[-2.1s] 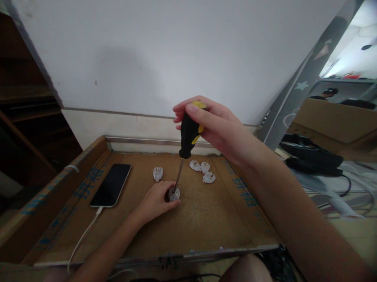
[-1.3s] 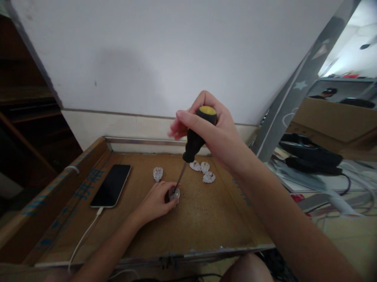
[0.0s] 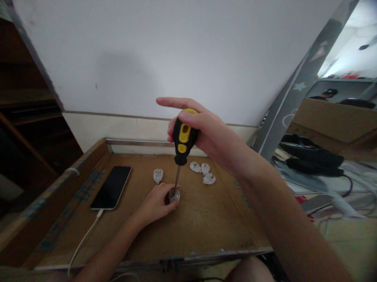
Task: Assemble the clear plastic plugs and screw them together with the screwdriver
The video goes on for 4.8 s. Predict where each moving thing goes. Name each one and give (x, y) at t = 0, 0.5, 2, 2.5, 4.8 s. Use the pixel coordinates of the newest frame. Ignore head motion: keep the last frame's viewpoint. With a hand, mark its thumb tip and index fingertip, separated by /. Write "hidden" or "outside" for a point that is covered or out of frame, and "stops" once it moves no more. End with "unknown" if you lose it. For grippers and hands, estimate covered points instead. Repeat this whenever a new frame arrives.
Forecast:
black and yellow screwdriver: (183, 146) (187, 146) (189, 145) (246, 179) (230, 174)
clear and white plastic plug: (174, 196) (175, 195) (175, 195) (176, 190) (168, 177)
clear and white plastic plug: (196, 167) (196, 167) (196, 167) (196, 167) (179, 209)
left hand: (176, 201)/(179, 188) (176, 200)/(179, 188) (177, 201)/(180, 189) (176, 193)/(179, 183) (182, 212)/(182, 198)
right hand: (171, 111)/(160, 116) (173, 119)/(178, 122) (184, 110)/(183, 103) (276, 149)/(264, 158) (275, 131)/(250, 144)

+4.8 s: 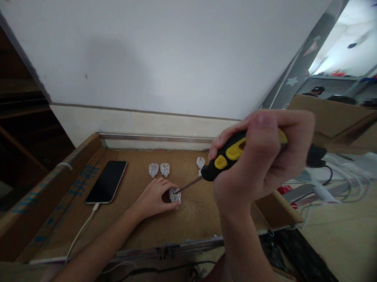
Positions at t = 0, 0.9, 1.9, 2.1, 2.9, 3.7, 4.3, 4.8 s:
black and yellow screwdriver: (224, 160) (205, 141) (197, 138) (199, 139) hidden (199, 142) stops
right hand: (268, 116)/(244, 130) (199, 128)/(197, 129) (196, 137)/(175, 120) (188, 140)/(194, 135) unknown

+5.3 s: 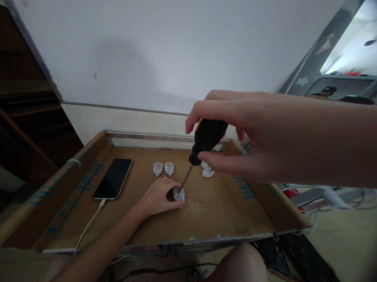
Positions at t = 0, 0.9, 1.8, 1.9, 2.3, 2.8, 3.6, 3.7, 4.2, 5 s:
black and yellow screwdriver: (203, 143) (211, 142) (228, 165) (223, 189) (216, 191) (216, 196) stops
clear plastic plug cover: hidden hidden hidden hidden hidden hidden (180, 175) (180, 174) (189, 171) (187, 170)
left hand: (182, 203)/(181, 189) (182, 202)/(181, 189) (171, 181)/(173, 175) (170, 181)/(173, 175) (169, 180)/(171, 173) (177, 207)/(181, 179) (174, 181)/(174, 173) (176, 179)/(176, 172) (172, 173)/(173, 171) (174, 177)/(175, 176)
right hand: (195, 152)/(187, 133) (204, 139)/(194, 129) (227, 169)/(241, 161) (226, 193)/(236, 192) (217, 193)/(220, 184) (179, 194)/(178, 188) (181, 174)/(182, 173) (181, 172)/(182, 172) (187, 170)/(188, 172) (189, 167)/(192, 165)

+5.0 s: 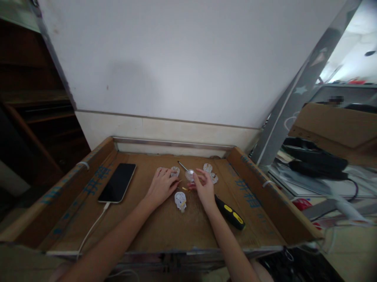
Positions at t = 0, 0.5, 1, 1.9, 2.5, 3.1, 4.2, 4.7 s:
clear plastic plug cover: (190, 175) (184, 179) (183, 180) (187, 178) (197, 173) (191, 176) stops
small brass plug pin: (184, 189) hidden hidden hidden hidden (186, 172) (189, 174) (191, 176)
left hand: (177, 182)/(178, 181) (175, 179)/(177, 177) (175, 178)/(175, 177) (179, 178)/(179, 176) (189, 189)/(189, 189) (185, 175)/(187, 172) (186, 176)/(187, 174) (187, 186)/(187, 181)
right hand: (192, 172)/(196, 171) (187, 176)/(185, 175) (184, 177)/(184, 176) (189, 176)/(188, 172) (200, 172)/(198, 168) (193, 175)/(190, 169) (192, 175)/(190, 169) (194, 174)/(193, 168)

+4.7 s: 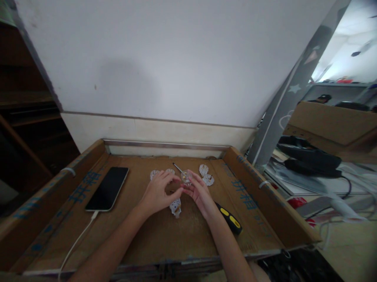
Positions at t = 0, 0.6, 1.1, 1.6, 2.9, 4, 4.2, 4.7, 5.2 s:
clear and white plastic plug: (176, 207) (175, 206) (174, 201) (174, 201) (174, 201) (174, 201) (174, 201) (174, 199) (172, 189)
clear plastic plug cover: (186, 179) (187, 179) (181, 182) (181, 183) (178, 186) (179, 186) (180, 185) (185, 181) (179, 181)
left hand: (181, 190)/(181, 185) (177, 206)/(181, 207) (171, 179)/(171, 176) (171, 183)/(176, 177) (174, 186)/(180, 182) (174, 183)/(175, 180) (174, 183)/(175, 179) (178, 209)/(175, 185) (174, 201)/(172, 181)
right hand: (188, 177)/(187, 171) (188, 177)/(188, 171) (179, 185)/(180, 176) (182, 182)/(182, 175) (178, 189)/(177, 175) (179, 188)/(177, 175) (184, 181)/(177, 176) (188, 179)/(185, 175) (180, 183)/(179, 179)

